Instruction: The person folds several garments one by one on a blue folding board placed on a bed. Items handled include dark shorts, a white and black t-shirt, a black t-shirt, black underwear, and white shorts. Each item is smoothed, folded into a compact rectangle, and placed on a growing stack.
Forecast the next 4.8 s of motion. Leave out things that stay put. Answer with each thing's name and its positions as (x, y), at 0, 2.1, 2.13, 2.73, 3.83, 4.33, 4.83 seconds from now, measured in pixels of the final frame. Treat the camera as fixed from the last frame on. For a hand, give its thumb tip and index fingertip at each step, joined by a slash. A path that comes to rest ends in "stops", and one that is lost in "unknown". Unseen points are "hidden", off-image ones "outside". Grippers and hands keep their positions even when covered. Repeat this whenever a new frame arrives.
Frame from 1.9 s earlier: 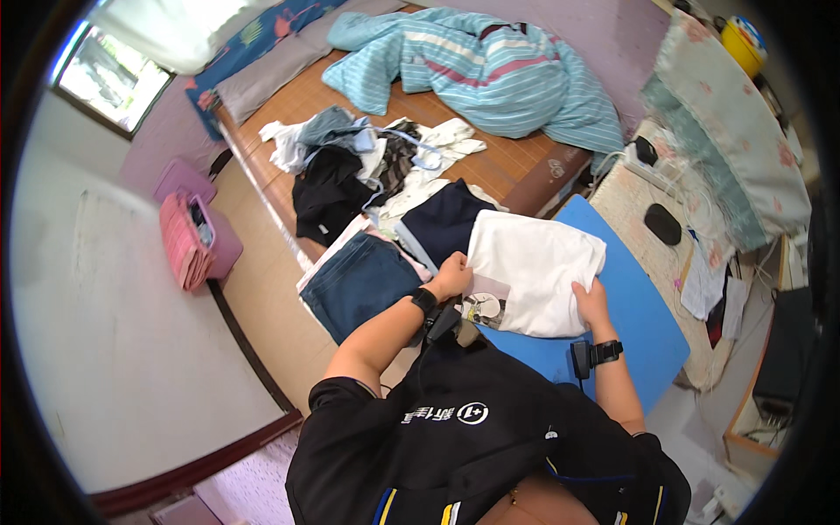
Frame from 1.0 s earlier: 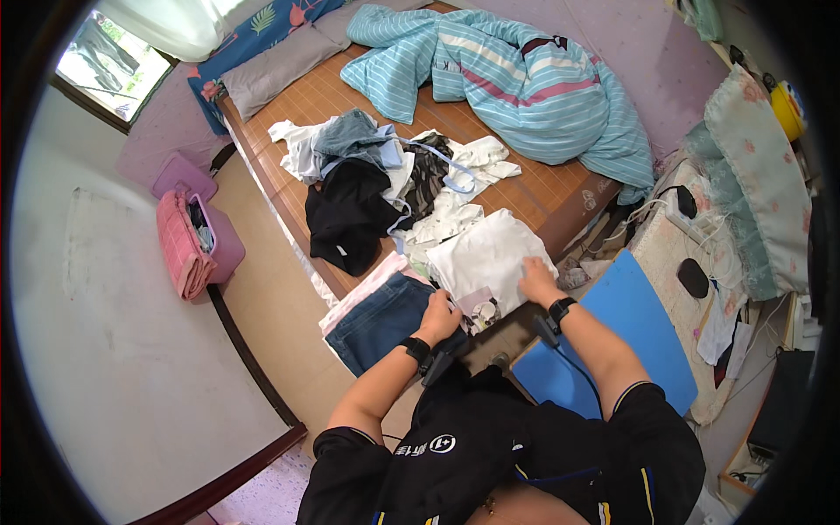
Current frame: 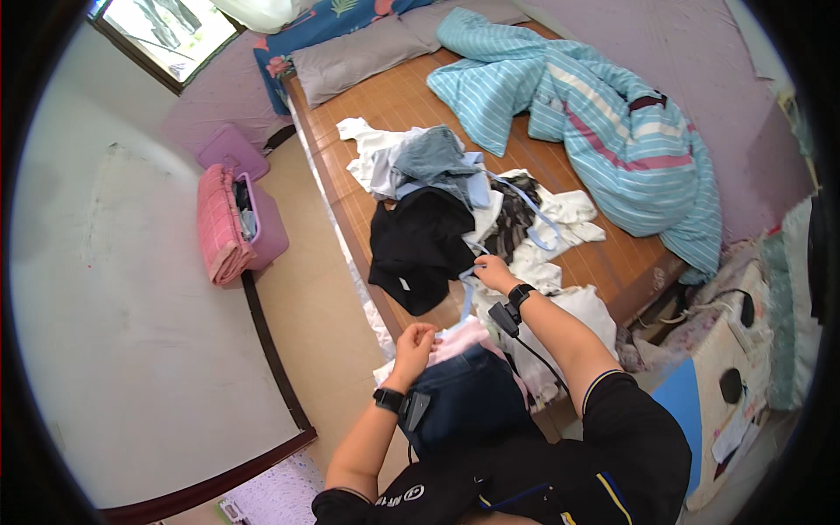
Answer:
black t-shirt: (420, 245) (666, 484) (659, 480) (629, 455) (651, 476) (655, 451) (675, 485)
left hand: (432, 332)/(433, 330) (661, 430)/(659, 433) (661, 429)/(657, 432) (619, 441)/(631, 423) (690, 476)/(707, 464) (594, 445)/(600, 439) (687, 445)/(675, 436)
right hand: (475, 271)/(475, 264) (711, 508)/(717, 501) (703, 505)/(708, 499) (653, 484)/(670, 478) (617, 498)/(617, 498) (647, 501)/(637, 505) outside

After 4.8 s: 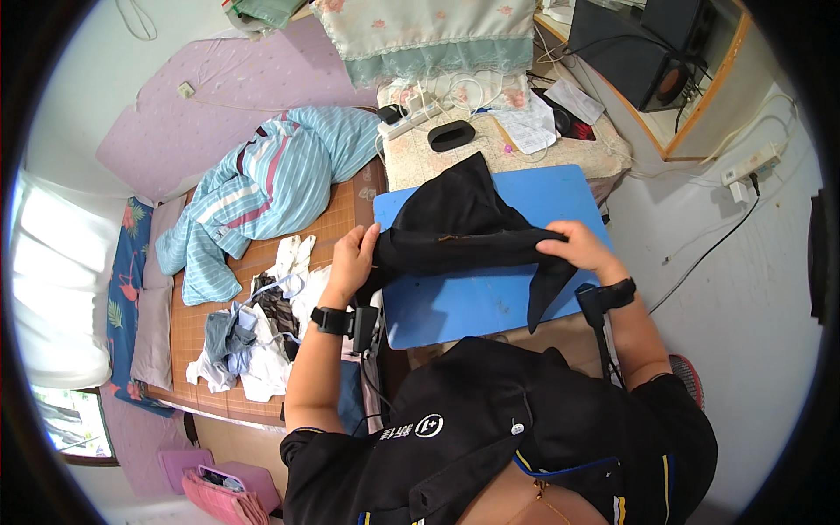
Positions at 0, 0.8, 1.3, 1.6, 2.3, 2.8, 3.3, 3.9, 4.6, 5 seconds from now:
black t-shirt: (462, 230) (472, 243) (465, 86) (478, 193) (486, 237) stops
left hand: (377, 230)/(370, 243) (376, 233)/(376, 236) (313, 125)/(324, 99) (404, 279)/(403, 274) (374, 295)/(370, 301) (368, 298)/(374, 298) (357, 272)/(354, 266) (432, 302)/(429, 289) (427, 317)/(430, 289) (421, 315)/(427, 287)
right hand: (541, 246)/(546, 246) (569, 207)/(570, 211) (677, 101)/(664, 83) (611, 235)/(604, 232) (605, 272)/(611, 289) (619, 257)/(619, 261) (624, 255)/(623, 256) (575, 266)/(575, 260) (566, 260)/(569, 251) (591, 297)/(591, 289)

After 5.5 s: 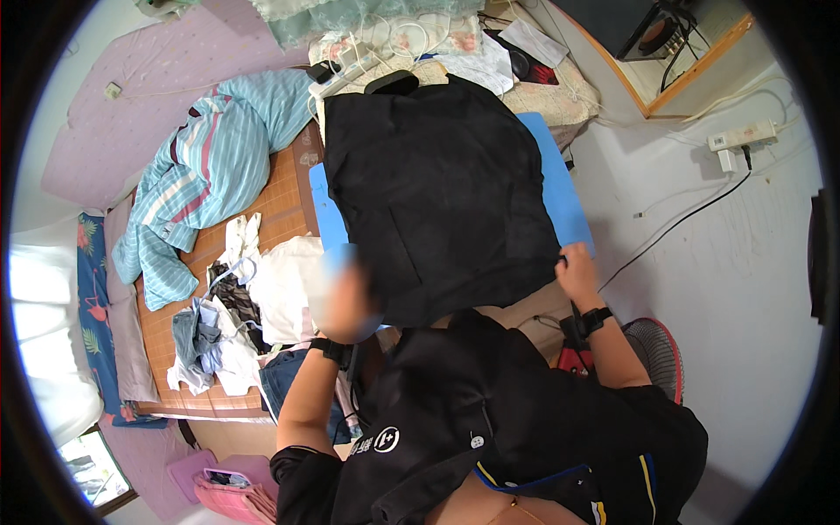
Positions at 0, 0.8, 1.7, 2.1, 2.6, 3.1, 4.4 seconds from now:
black t-shirt: (437, 201) (434, 201) (435, 198) (433, 191) (433, 216) (425, 185) (428, 228)
left hand: (371, 302)/(368, 271) (395, 335)/(395, 295) (382, 318)/(388, 299) (377, 290)/(374, 293) (389, 319)/(382, 329) (301, 179)/(319, 195) (357, 279)/(342, 287)
right hand: (561, 265)/(562, 257) (528, 259)/(525, 246) (543, 283)/(531, 269) (540, 275)/(533, 270) (538, 295)/(536, 293) (513, 127)/(516, 132) (503, 166)/(510, 160)

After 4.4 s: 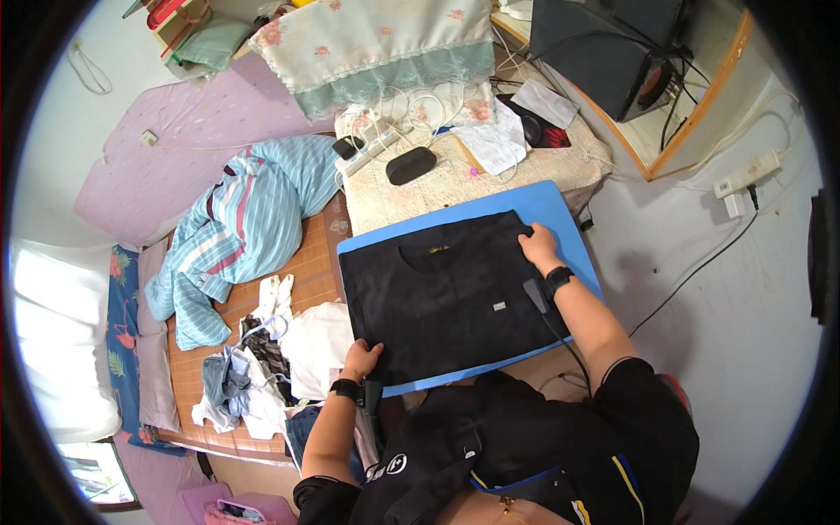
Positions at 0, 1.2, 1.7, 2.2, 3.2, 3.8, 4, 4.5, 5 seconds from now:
black t-shirt: (449, 299) (456, 291) (460, 292) (457, 295) (458, 286) (460, 287) (458, 287) (435, 292) (401, 298)
left hand: (381, 345)/(368, 351) (381, 343)/(368, 349) (374, 337)/(369, 348) (357, 287)/(353, 295) (370, 331)/(365, 338) (377, 346)/(364, 346) (374, 354)/(362, 355) stops
right hand: (520, 237)/(527, 230) (502, 297)/(503, 281) (555, 246)/(551, 252) (528, 240)/(543, 232) (552, 297)/(561, 300) (567, 311)/(579, 306) (573, 308)/(585, 305) (509, 266)/(511, 259) (376, 358)/(377, 345)

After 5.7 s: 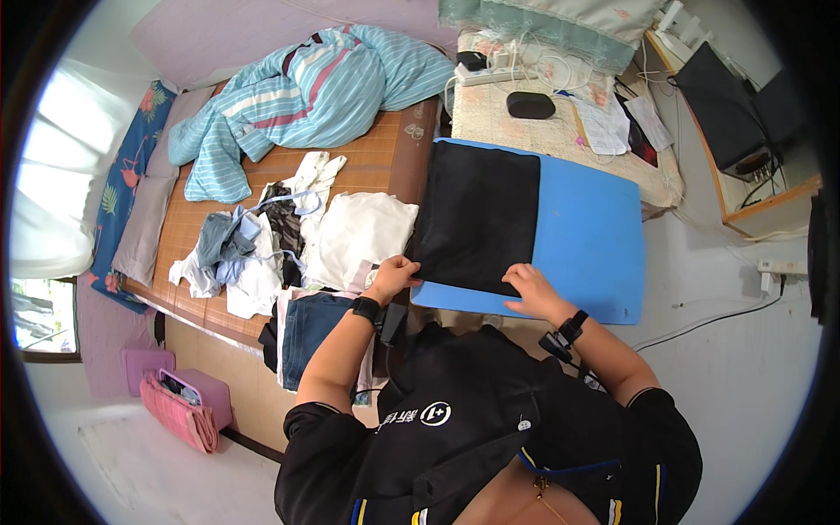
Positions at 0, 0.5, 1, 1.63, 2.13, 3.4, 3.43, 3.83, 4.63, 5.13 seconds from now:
black t-shirt: (478, 217) (482, 237) (481, 235) (483, 221) (493, 232) (379, 230) (374, 230) (356, 247) (349, 236) (349, 236)
black leggings: (269, 343) (269, 343) (269, 343) (269, 343) (269, 343) (269, 343) (269, 343) (269, 343) (277, 326) (275, 317)
left hand: (417, 263)/(413, 268) (395, 256)/(390, 260) (394, 241)/(386, 241) (431, 193)/(424, 184) (417, 195)/(409, 189) (327, 252)/(322, 256) (322, 254)/(317, 257) (355, 290)/(349, 295) (282, 335)/(283, 338) (278, 314)/(283, 317)
right hand: (507, 297)/(507, 281) (489, 322)/(482, 307) (488, 304)/(487, 303) (533, 223)/(546, 208) (555, 234)/(552, 227) (421, 187)/(412, 177) (412, 185)/(404, 174) (397, 196)/(392, 180) (345, 237)/(346, 239) (334, 240)/(335, 242)

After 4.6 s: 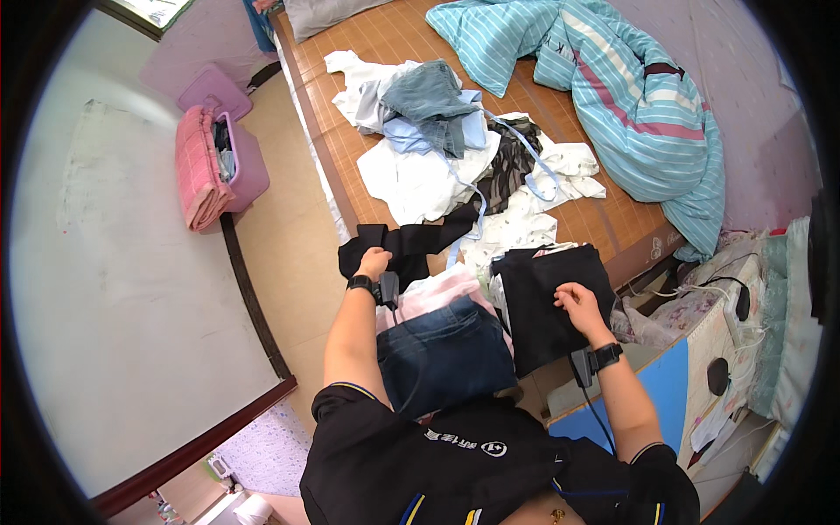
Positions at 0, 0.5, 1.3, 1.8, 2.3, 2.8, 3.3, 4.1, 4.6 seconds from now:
black leggings: (398, 248) (408, 246) (645, 418) (650, 462) (624, 441) (626, 459) (626, 447) (666, 476) (689, 506)
left hand: (389, 254)/(385, 252) (410, 238)/(409, 242) (691, 374)/(703, 359) (642, 433)/(639, 424) (623, 415)/(624, 395) (624, 431)/(618, 424) (644, 411)/(642, 412) (711, 433)/(705, 434) (755, 457)/(757, 450)
right hand: (561, 294)/(558, 293) (558, 293)/(554, 292) (673, 348)/(669, 325) (669, 479)/(671, 468) (622, 464)/(616, 466) (638, 483)/(638, 474) (620, 469)/(621, 459) (665, 485)/(668, 475) (674, 500)/(692, 482)

